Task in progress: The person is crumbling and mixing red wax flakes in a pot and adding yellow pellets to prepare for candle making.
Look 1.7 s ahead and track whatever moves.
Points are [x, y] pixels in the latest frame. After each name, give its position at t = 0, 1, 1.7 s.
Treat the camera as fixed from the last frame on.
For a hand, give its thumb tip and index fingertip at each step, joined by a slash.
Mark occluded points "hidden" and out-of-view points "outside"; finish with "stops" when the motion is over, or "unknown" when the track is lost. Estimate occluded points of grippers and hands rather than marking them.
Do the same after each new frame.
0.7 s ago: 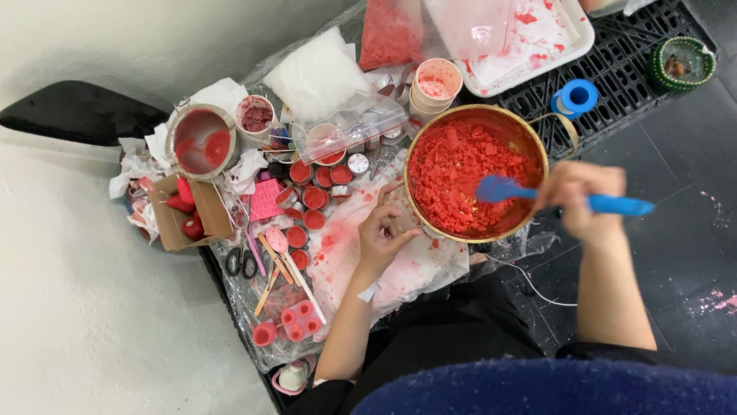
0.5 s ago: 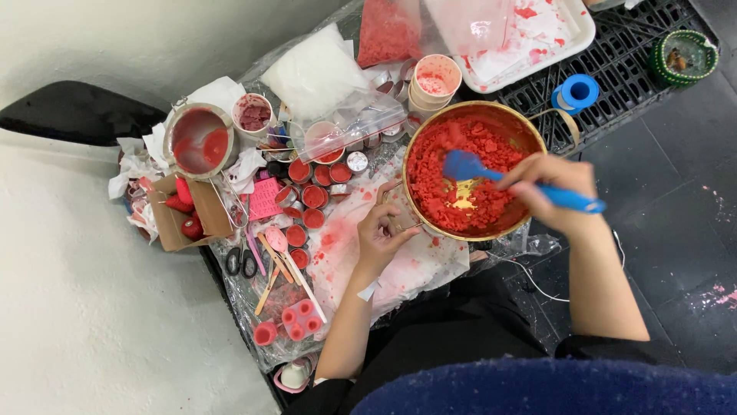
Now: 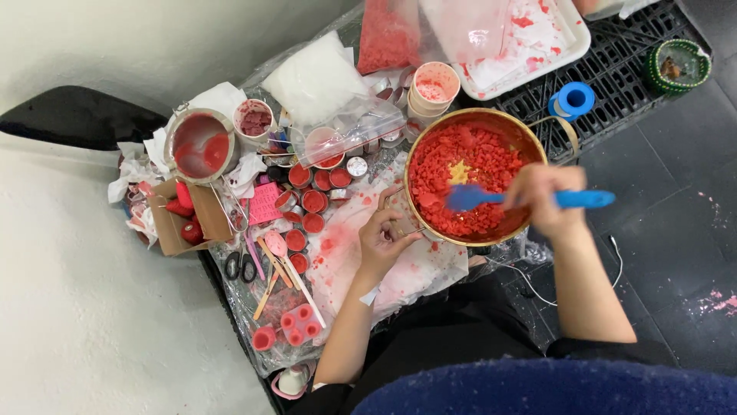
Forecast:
blue silicone spatula: [530, 198] [542, 191] [583, 171]
right hand: [533, 173]/[529, 203] [537, 175]/[548, 181] [575, 152]/[589, 166]

